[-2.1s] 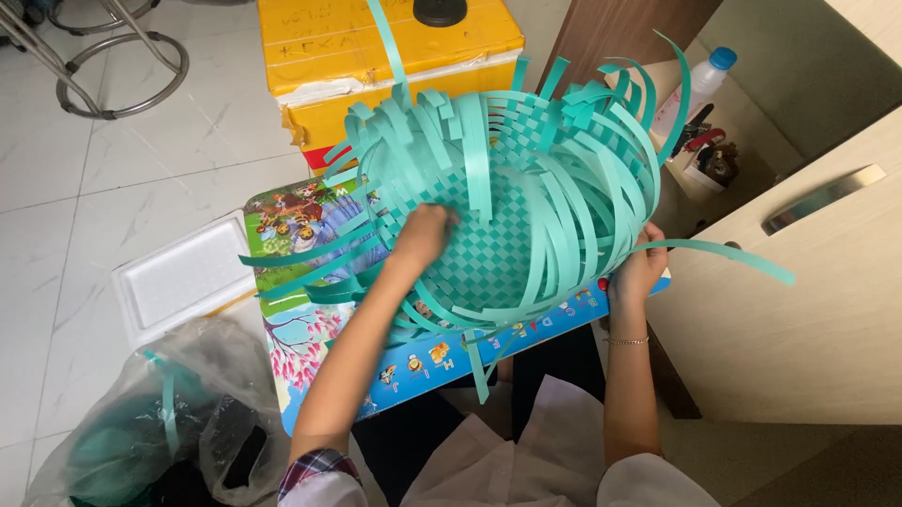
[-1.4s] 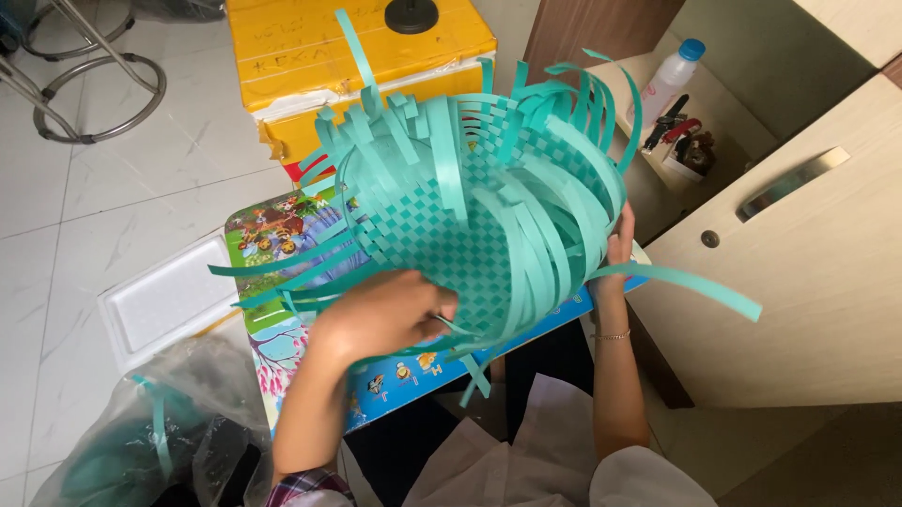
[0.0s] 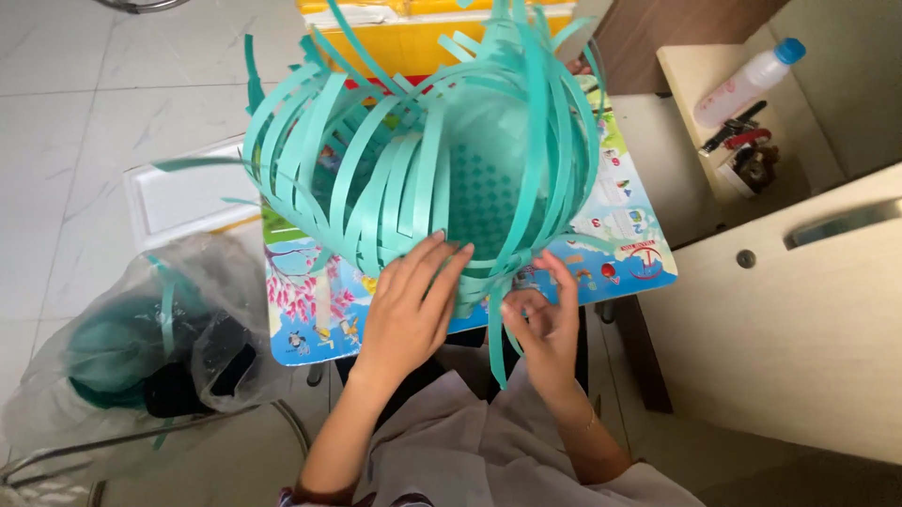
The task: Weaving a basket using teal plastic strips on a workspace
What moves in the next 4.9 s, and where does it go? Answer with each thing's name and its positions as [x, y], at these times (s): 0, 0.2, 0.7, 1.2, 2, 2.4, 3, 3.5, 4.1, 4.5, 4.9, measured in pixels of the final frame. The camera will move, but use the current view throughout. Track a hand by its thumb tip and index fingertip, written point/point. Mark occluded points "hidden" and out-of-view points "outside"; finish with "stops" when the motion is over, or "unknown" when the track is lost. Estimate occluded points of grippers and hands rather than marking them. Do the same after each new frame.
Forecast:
teal woven plastic basket: [430, 183] [426, 195] [452, 196] [448, 181] [444, 191] [447, 195] [449, 205] [449, 187] [463, 191] [466, 195] [469, 198]
left hand: [454, 281]/[474, 249] [435, 298]/[458, 282] [444, 279]/[461, 267] [461, 261]/[463, 257] [466, 253]/[476, 246] [478, 262]/[493, 259] [490, 264]/[480, 252] [446, 242]/[462, 196] [463, 219]/[476, 183] [494, 251]/[494, 252] [529, 260]/[533, 259]
right hand: [504, 306]/[547, 252] [527, 301]/[545, 279] [469, 303]/[468, 282] [506, 277]/[588, 212] [512, 267]/[537, 243] [489, 285]/[501, 273] [518, 292]/[517, 291] [540, 217]/[531, 218] [551, 249]/[545, 248] [541, 259]/[535, 258] [527, 271]/[535, 255]

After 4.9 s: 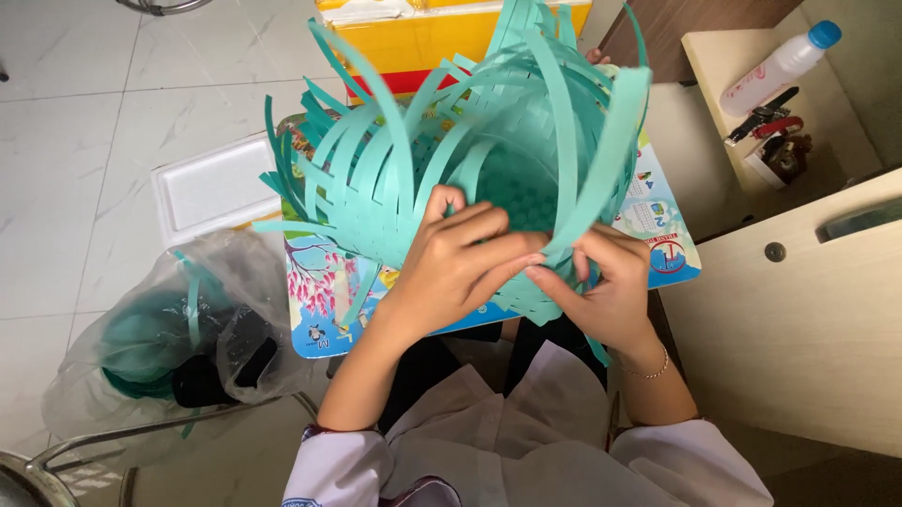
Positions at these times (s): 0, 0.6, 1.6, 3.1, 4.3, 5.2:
teal woven plastic basket: [476, 190] [478, 197] [489, 195] [494, 202] [507, 200] [508, 197]
left hand: [536, 250]/[541, 250] [541, 281]/[492, 277] [480, 238]/[476, 233] [494, 244]/[490, 226] [514, 294]/[501, 260] [517, 262]/[506, 247]
right hand: [536, 263]/[544, 246] [548, 262]/[545, 263] [577, 249]/[564, 254] [558, 278]/[537, 277] [565, 241]/[587, 262] [556, 269]/[563, 259]

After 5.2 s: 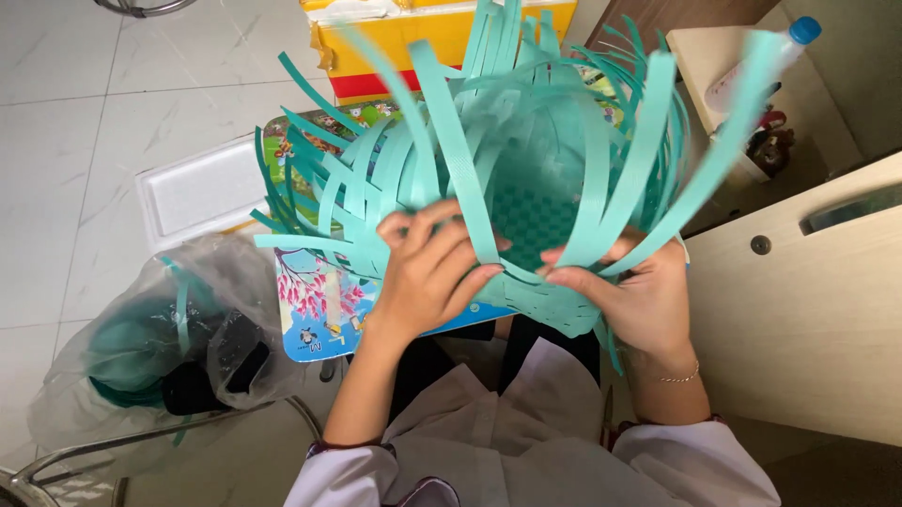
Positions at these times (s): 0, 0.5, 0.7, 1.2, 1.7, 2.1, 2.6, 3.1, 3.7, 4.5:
teal woven plastic basket: [493, 200] [493, 209] [493, 197] [496, 198] [498, 199] [501, 199] [499, 196] [496, 187] [523, 169] [508, 164]
left hand: [504, 266]/[493, 250] [499, 235]/[488, 225] [543, 254]/[541, 254] [524, 254]/[517, 240] [500, 234]/[497, 216] [517, 229]/[493, 224] [513, 266]/[489, 252] [516, 249]/[486, 236] [531, 227]/[518, 194] [523, 223]/[523, 172]
right hand: [543, 272]/[550, 261] [560, 304]/[561, 289] [552, 278]/[571, 264] [541, 255]/[553, 243] [555, 258]/[569, 242] [550, 260]/[566, 246] [562, 216]/[584, 234] [561, 210]/[590, 235] [582, 242]/[599, 254] [541, 246]/[541, 252]

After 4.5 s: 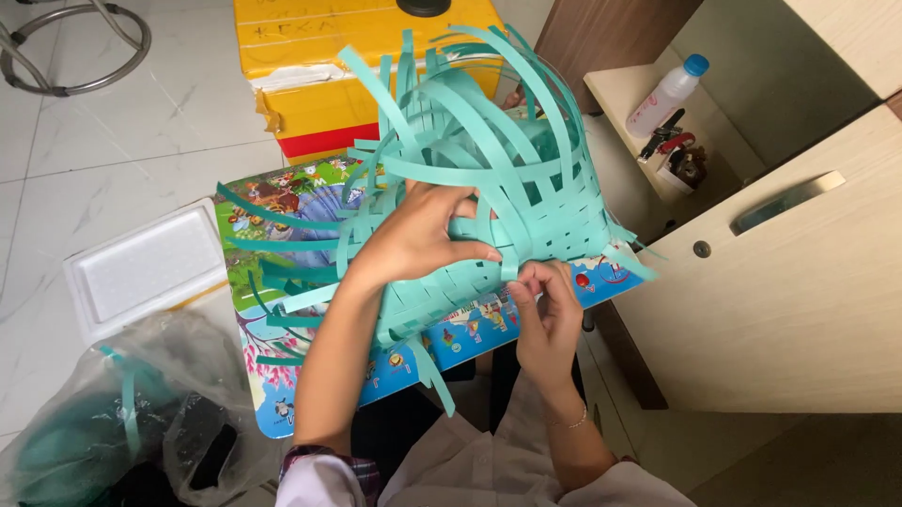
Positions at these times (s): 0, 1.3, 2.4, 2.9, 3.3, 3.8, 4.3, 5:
left hand: [494, 260]/[487, 214] [500, 247]/[485, 229] [499, 231]/[494, 203] [497, 241]/[496, 208] [501, 254]/[493, 222] [501, 256]/[487, 229] [502, 259]/[496, 233] [511, 274]/[513, 262]
right hand: [514, 279]/[515, 285] [512, 348]/[515, 326] [595, 336]/[565, 352] [550, 347]/[523, 361] [537, 352]/[512, 362] [536, 358]/[506, 363] [531, 362]/[500, 365] [531, 341]/[504, 315]

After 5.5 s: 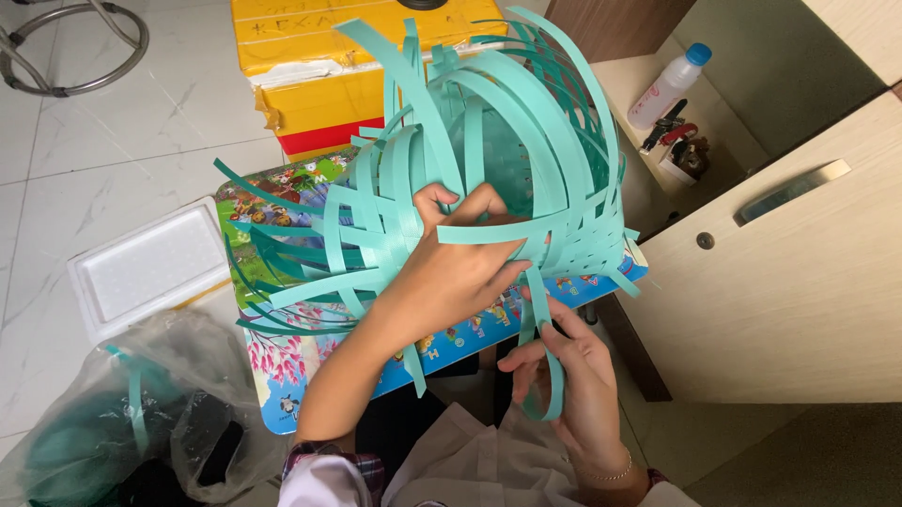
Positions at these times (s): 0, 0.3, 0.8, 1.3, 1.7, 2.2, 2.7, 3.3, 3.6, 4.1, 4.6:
teal woven plastic basket: [479, 194] [479, 194] [486, 190] [482, 202] [469, 202] [457, 201] [453, 203] [471, 198] [475, 198] [459, 193] [476, 222]
left hand: [520, 257]/[530, 241] [519, 258]/[532, 246] [518, 255]/[525, 238] [513, 245]/[508, 198] [508, 243]/[500, 228] [497, 227]/[491, 229] [486, 251]/[494, 228] [494, 248]/[489, 240] [500, 246]/[478, 239] [511, 241]/[485, 237] [453, 262]/[465, 270]
right hand: [546, 324]/[523, 290] [554, 326]/[539, 289] [524, 269]/[525, 304] [523, 249]/[524, 298] [569, 187]/[557, 191] [515, 191]/[489, 185] [488, 203]/[471, 199] [543, 28]/[561, 37] outside/[628, 21] [575, 190]/[571, 168] [511, 204]/[484, 168]

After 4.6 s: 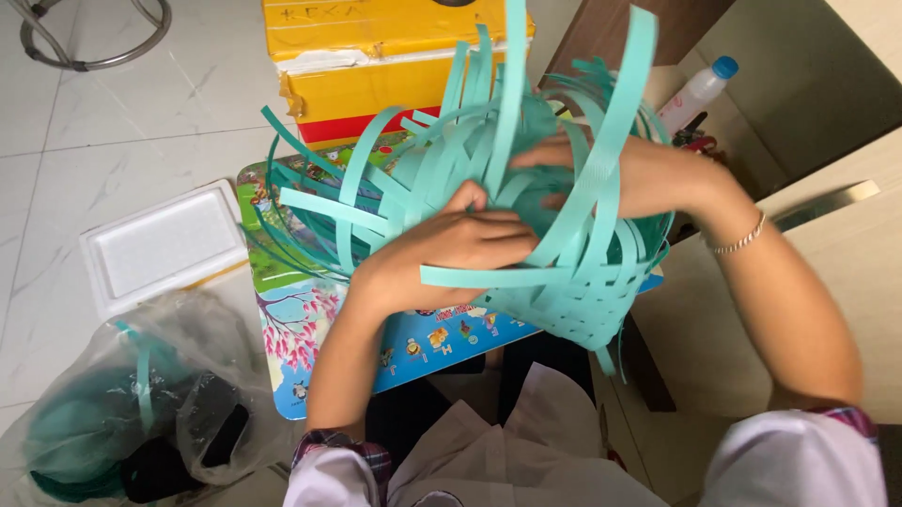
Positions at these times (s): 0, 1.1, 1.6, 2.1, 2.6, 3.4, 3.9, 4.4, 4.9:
teal woven plastic basket: [507, 223] [493, 220] [519, 233] [509, 240] [506, 250] [509, 253] [511, 252] [512, 246] [522, 251]
left hand: [486, 261]/[497, 270] [490, 249]/[520, 239] [458, 250]/[511, 262] [491, 260]/[511, 263] [490, 262]/[523, 261] [489, 269]/[529, 277] [503, 277]/[544, 275] [498, 251]/[521, 253] [494, 282]/[539, 283]
right hand: [541, 206]/[514, 169] [593, 207]/[604, 210] [563, 243]/[515, 186] [680, 134]/[554, 188] [541, 263]/[530, 275] [547, 277]/[565, 291] [545, 282]/[577, 278] [686, 127]/[684, 112] [635, 173]/[630, 208]

